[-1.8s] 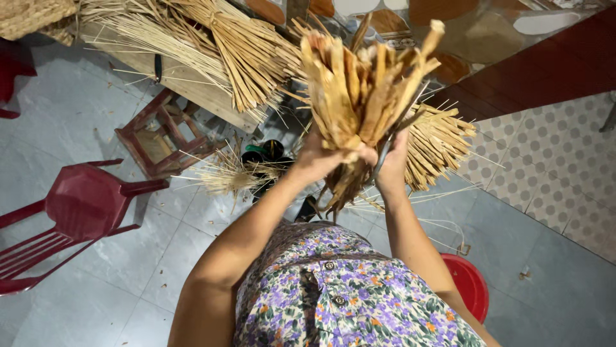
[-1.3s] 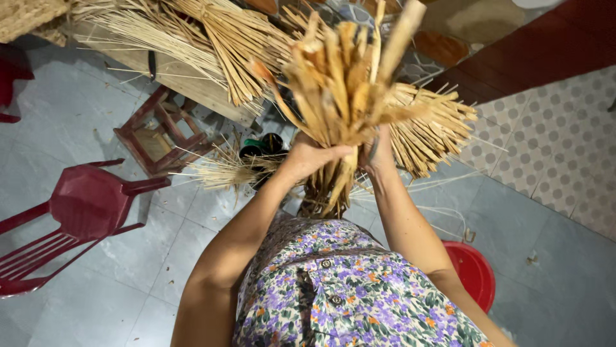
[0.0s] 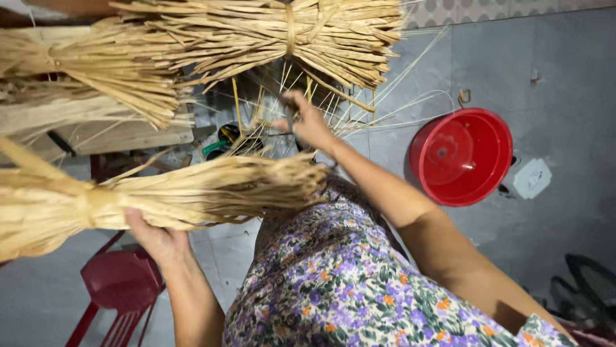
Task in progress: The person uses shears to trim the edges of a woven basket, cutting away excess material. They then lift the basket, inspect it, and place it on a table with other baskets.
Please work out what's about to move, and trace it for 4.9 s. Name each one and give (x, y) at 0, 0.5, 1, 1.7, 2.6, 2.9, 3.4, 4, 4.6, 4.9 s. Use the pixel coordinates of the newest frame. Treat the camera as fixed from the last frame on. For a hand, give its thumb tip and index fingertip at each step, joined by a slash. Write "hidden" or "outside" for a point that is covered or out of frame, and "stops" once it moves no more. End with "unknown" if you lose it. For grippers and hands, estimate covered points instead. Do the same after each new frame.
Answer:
tied bundle of pale dried stalks: (125, 202) (131, 241) (150, 247) (110, 217) (263, 60) (260, 59) (277, 54) (297, 47) stops
tied bundle of thick golden dried stalks: (284, 34) (271, 15) (264, 25) (339, 34) (472, 84) (424, 65) (290, 25) (238, 84) (182, 141) (170, 200)
metal shears: (289, 111) (266, 30) (272, 17) outside hidden hidden (349, 30) (244, 64) (358, 128) (302, 158)
left hand: (133, 208)/(130, 185) (131, 233)/(123, 214) (147, 237)/(140, 221) (114, 216)/(85, 215) (281, 75)/(287, 35) (294, 68)/(301, 37) (282, 128)/(266, 121) (227, 117)/(225, 86) (192, 164)/(188, 138) (170, 212)/(165, 174)
right hand: (272, 127)/(280, 101) (277, 40)/(267, 7) (273, 27)/outside (370, 23)/(378, 3) (470, 104)/(499, 78) (436, 95)/(458, 64) (351, 68)/(361, 35) (262, 98)/(262, 56) (331, 128)/(347, 105) (286, 184)/(293, 158)

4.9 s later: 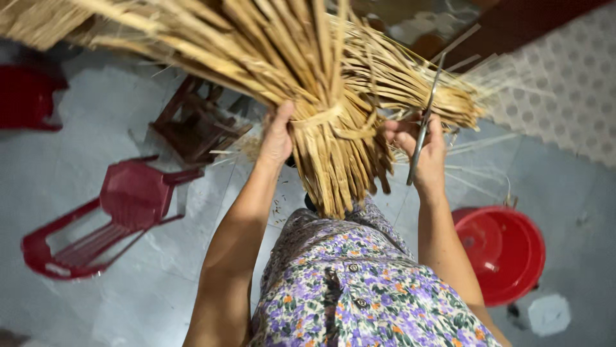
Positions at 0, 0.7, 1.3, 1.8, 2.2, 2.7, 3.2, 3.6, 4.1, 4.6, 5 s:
tied bundle of thick golden dried stalks: (303, 92) (325, 120) (292, 144) (250, 165) (218, 180) (204, 155) (148, 156) (122, 162) (113, 161) (109, 159) (60, 177)
metal shears: (425, 118) (362, 148) (339, 144) hidden hidden hidden hidden hidden hidden hidden (96, 186)
maroon plastic chair: (127, 204) (127, 204) (127, 204) (127, 204) (127, 204) (127, 204) (127, 204) (141, 201) (158, 243) (212, 310) (232, 309)
left hand: (288, 108)/(291, 84) (325, 152)/(276, 113) (310, 223)/(257, 182) (163, 306)/(164, 294) (182, 314)/(188, 307) (124, 297)/(126, 296) (69, 272)/(69, 287) (66, 262)/(76, 262) (86, 309)/(88, 308) outside outside
right hand: (398, 134)/(412, 118) (338, 159)/(336, 112) (314, 140)/(304, 118) (240, 194)/(232, 170) (209, 194)/(203, 173) (197, 167)/(192, 150) (153, 182)/(159, 165) (118, 175)/(129, 159) (111, 169)/(117, 154) (113, 166)/(114, 153) (59, 180)/(61, 166)

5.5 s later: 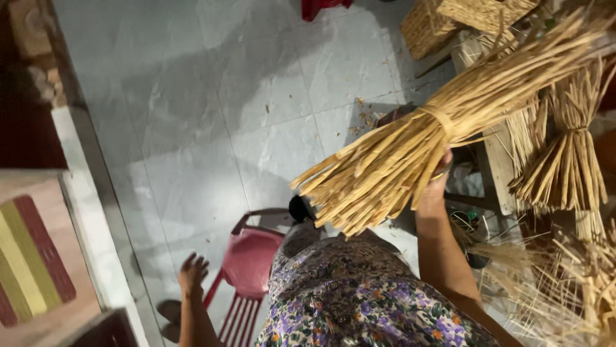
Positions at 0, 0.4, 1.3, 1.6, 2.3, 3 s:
tied bundle of thick golden dried stalks: (438, 125) (419, 105) (411, 38) (397, 40) (384, 55) (400, 102)
metal shears: (445, 166) (436, 130) (419, 64) (407, 52) (388, 66) (421, 116)
bright red plastic chair: (322, 7) (322, 7) (322, 7) (322, 7) outside (261, 102)
left hand: (202, 247)/(196, 239) (227, 148)/(224, 136) outside outside outside (258, 67)/(254, 69)
right hand: (451, 142)/(428, 127) (430, 122)/(411, 109) (411, 48)/(404, 43) (402, 45)/(395, 42) (393, 56)/(386, 60) (412, 104)/(400, 97)

